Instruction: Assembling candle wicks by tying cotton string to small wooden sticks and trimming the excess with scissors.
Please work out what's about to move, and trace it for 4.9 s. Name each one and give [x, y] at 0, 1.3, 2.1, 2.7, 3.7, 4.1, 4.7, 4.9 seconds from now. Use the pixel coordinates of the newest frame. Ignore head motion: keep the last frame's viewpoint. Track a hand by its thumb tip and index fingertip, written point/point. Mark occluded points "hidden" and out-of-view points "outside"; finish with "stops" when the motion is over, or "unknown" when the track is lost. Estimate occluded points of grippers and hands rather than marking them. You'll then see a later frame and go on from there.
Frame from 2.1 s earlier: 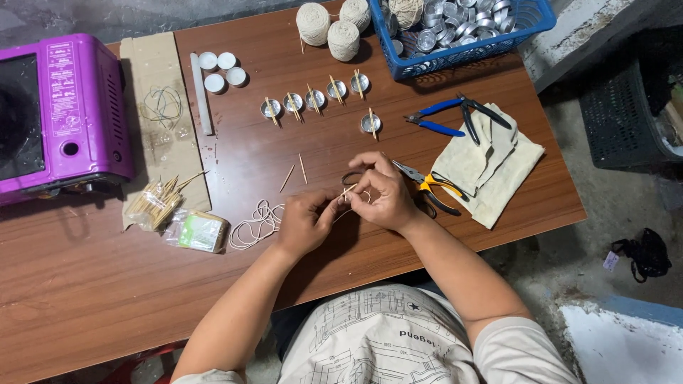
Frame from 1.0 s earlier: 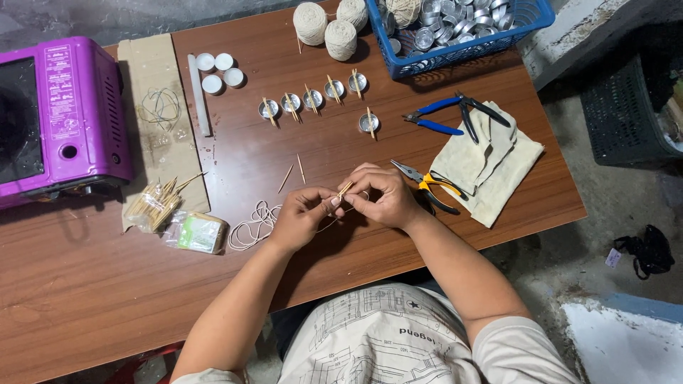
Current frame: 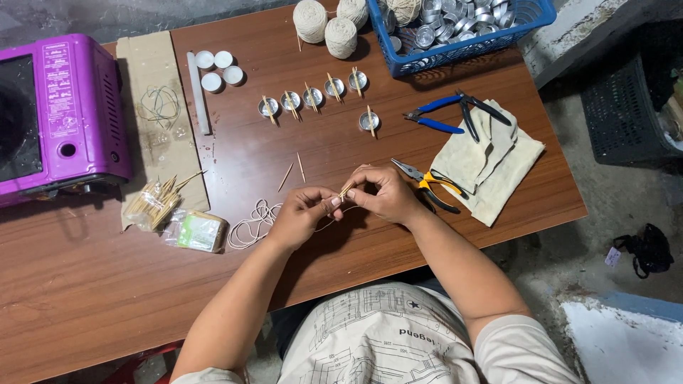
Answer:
black-handled scissors: [423, 201] [423, 201] [423, 201] [423, 201] [423, 201] [411, 195] [397, 189] [397, 191]
right hand: [346, 194]/[344, 191] [348, 197]/[351, 200] [345, 195]/[343, 197] [346, 196]/[345, 199] [347, 195]/[347, 197] [379, 172]/[365, 163] [414, 215]/[404, 195] [414, 217]/[405, 192]

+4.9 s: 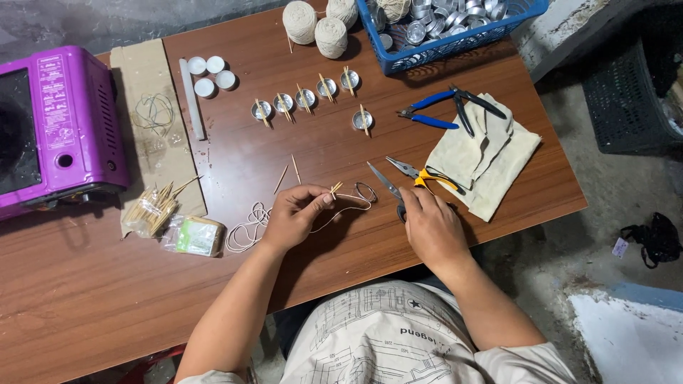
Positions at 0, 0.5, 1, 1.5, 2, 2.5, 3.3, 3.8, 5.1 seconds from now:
pair of small wooden sticks: [335, 188] [334, 187] [336, 188] [336, 188] [336, 187] [333, 185] [332, 196] [347, 210] [348, 229]
black-handled scissors: [392, 189] [381, 225] [371, 230] [371, 230] [370, 229] [376, 221] [389, 192] [380, 185] [380, 185]
left hand: [333, 197]/[335, 193] [329, 194]/[332, 194] [333, 194]/[335, 194] [331, 194]/[334, 192] [332, 193]/[334, 192] [329, 192]/[332, 190] [335, 204]/[336, 204] [348, 216]/[351, 214] [346, 218]/[345, 204]
right hand: [410, 214]/[401, 189] [388, 256]/[376, 228] [378, 253]/[368, 235] [375, 253]/[364, 232] [374, 251]/[363, 232] [377, 243]/[369, 220] [399, 215]/[396, 202] [364, 218]/[354, 213] [353, 224]/[351, 227]

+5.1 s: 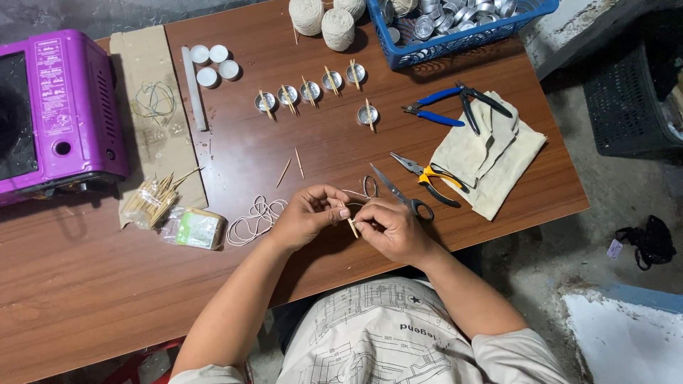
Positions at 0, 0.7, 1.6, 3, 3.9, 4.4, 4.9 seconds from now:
pair of small wooden sticks: [352, 225] [366, 202] [361, 214] [361, 224] [329, 176] [339, 180] [369, 217]
left hand: [350, 214]/[349, 200] [371, 225]/[367, 218] [347, 207]/[347, 215] [354, 224]/[360, 217] [324, 186]/[327, 182] [334, 192]/[337, 180] [362, 227]/[368, 222]
right hand: [357, 220]/[356, 224] [372, 193]/[372, 196] [364, 214]/[364, 220] [395, 194]/[393, 194] [382, 208]/[373, 204] [365, 220]/[365, 220] [390, 206]/[386, 208]

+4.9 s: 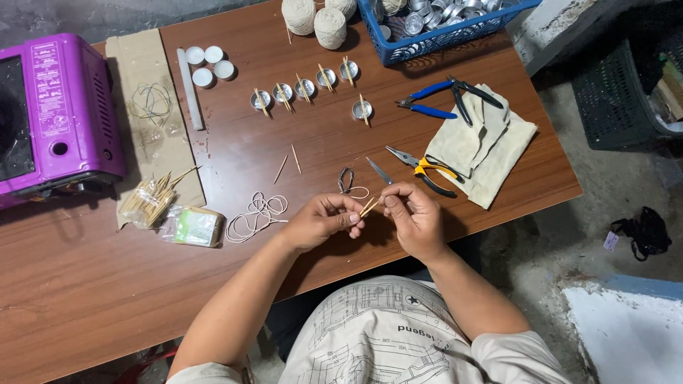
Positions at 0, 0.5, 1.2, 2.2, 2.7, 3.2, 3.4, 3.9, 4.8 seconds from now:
left hand: [360, 218]/[366, 212] [358, 216]/[364, 212] [360, 214]/[362, 207] [365, 211]/[367, 210] [354, 207]/[358, 201] [362, 212]/[362, 210] [363, 212]/[362, 208] [370, 212]/[372, 214] [365, 211]/[368, 213]
right hand: [388, 195]/[383, 197] [378, 196]/[373, 197] [376, 203]/[373, 187] [375, 208]/[371, 195] [374, 208]/[375, 197] [368, 208]/[369, 210] [371, 208]/[371, 205] [387, 206]/[376, 194] [374, 205]/[369, 204]

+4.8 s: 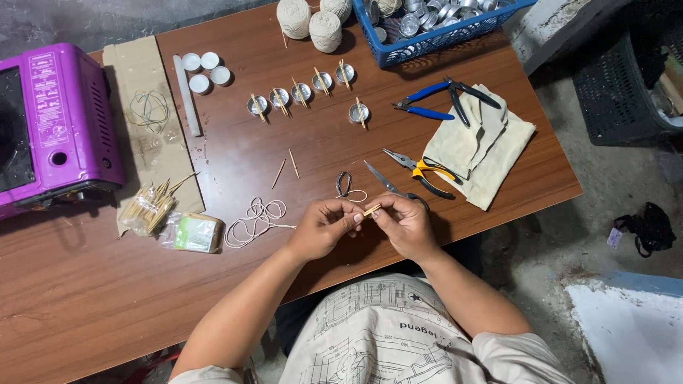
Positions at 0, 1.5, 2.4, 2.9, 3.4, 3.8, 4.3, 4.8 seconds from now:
pair of small wooden sticks: [370, 211] [366, 208] [364, 207] [364, 208] [361, 201] [357, 197] [357, 197] [365, 207]
left hand: [364, 215]/[366, 216] [359, 215]/[358, 217] [364, 215]/[363, 209] [366, 214]/[368, 212] [358, 209]/[359, 211] [352, 205]/[355, 204] [354, 205]/[356, 204] [361, 215]/[364, 215]
right hand: [372, 209]/[366, 208] [367, 211]/[368, 209] [371, 200]/[367, 200] [368, 201]/[364, 202] [385, 191]/[375, 185] [380, 200]/[378, 198] stops

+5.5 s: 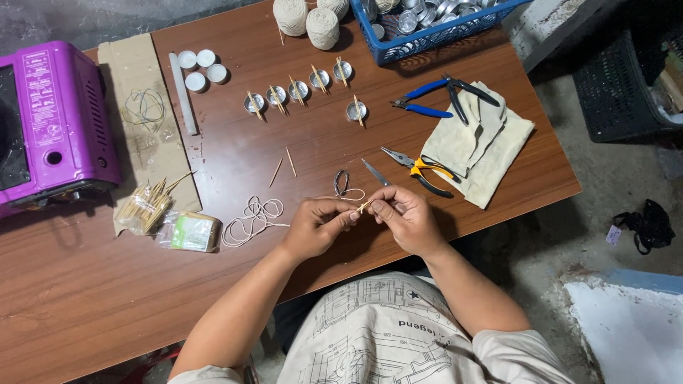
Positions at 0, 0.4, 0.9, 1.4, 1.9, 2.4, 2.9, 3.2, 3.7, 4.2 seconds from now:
pair of small wooden sticks: [363, 207] [363, 208] [364, 209] [364, 206] [364, 205] [366, 210] [362, 207] [357, 201] [348, 194] [343, 194]
left hand: [358, 215]/[361, 215] [361, 213]/[363, 213] [361, 213]/[363, 213] [361, 211]/[362, 211] [361, 212]/[363, 208] [363, 219]/[364, 213] [360, 217]/[359, 212] [355, 208]/[355, 208] [351, 206]/[350, 205] [344, 203]/[345, 203]
right hand: [373, 201]/[368, 202] [372, 205]/[368, 203] [370, 207]/[365, 203] [365, 205]/[364, 205] [371, 203]/[367, 206] [369, 205]/[368, 211] [364, 207]/[363, 210] [367, 206]/[362, 192] [421, 184]/[424, 169] [432, 176]/[435, 174]

